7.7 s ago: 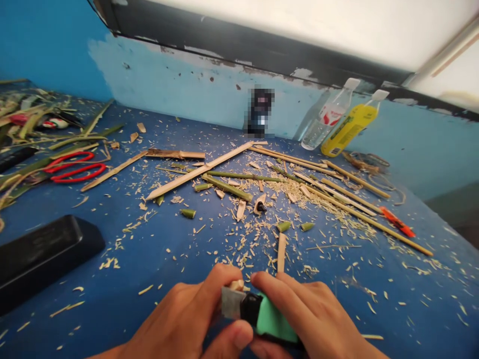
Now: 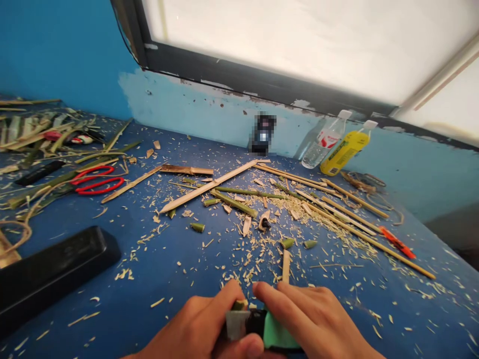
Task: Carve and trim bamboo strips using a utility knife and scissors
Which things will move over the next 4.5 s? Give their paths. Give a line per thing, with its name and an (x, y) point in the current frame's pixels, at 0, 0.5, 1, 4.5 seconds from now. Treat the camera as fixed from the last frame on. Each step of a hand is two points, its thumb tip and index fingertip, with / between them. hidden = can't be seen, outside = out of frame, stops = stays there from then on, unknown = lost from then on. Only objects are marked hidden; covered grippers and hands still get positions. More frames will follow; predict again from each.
green and black utility knife: (274, 330) (289, 290) (290, 266) (280, 329)
short green bamboo piece: hidden (229, 313) (235, 285) (237, 310)
right hand: (276, 356)/(261, 292) (276, 301)/(277, 269) (277, 267)/(279, 248) (271, 343)/(264, 291)

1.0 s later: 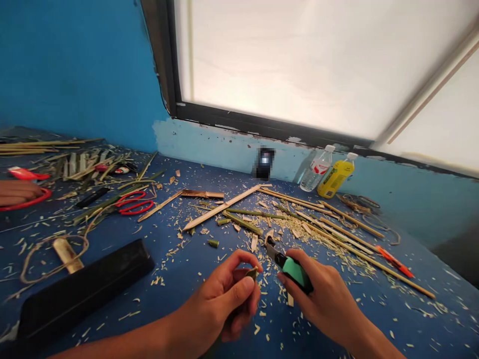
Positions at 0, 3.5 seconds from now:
green and black utility knife: (293, 271) (285, 315)
short green bamboo piece: (251, 275) (252, 301)
left hand: (260, 274)/(259, 272) (269, 336)/(263, 295)
right hand: (282, 272)/(283, 257) (279, 324)/(272, 288)

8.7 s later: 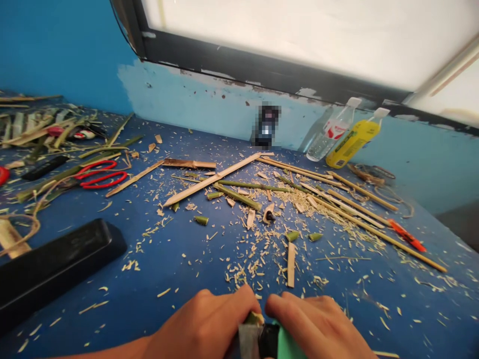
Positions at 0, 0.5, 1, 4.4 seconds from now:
green and black utility knife: (280, 344) (291, 301) (278, 332) (289, 333)
right hand: outside/(273, 331) (291, 302)/(284, 272) (266, 350)/(262, 311) (306, 358)/(273, 302)

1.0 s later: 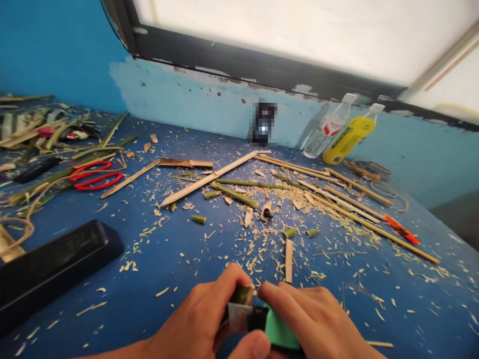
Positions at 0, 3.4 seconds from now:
green and black utility knife: (275, 327) (285, 328)
right hand: (263, 345)/(260, 307) (300, 351)/(271, 299)

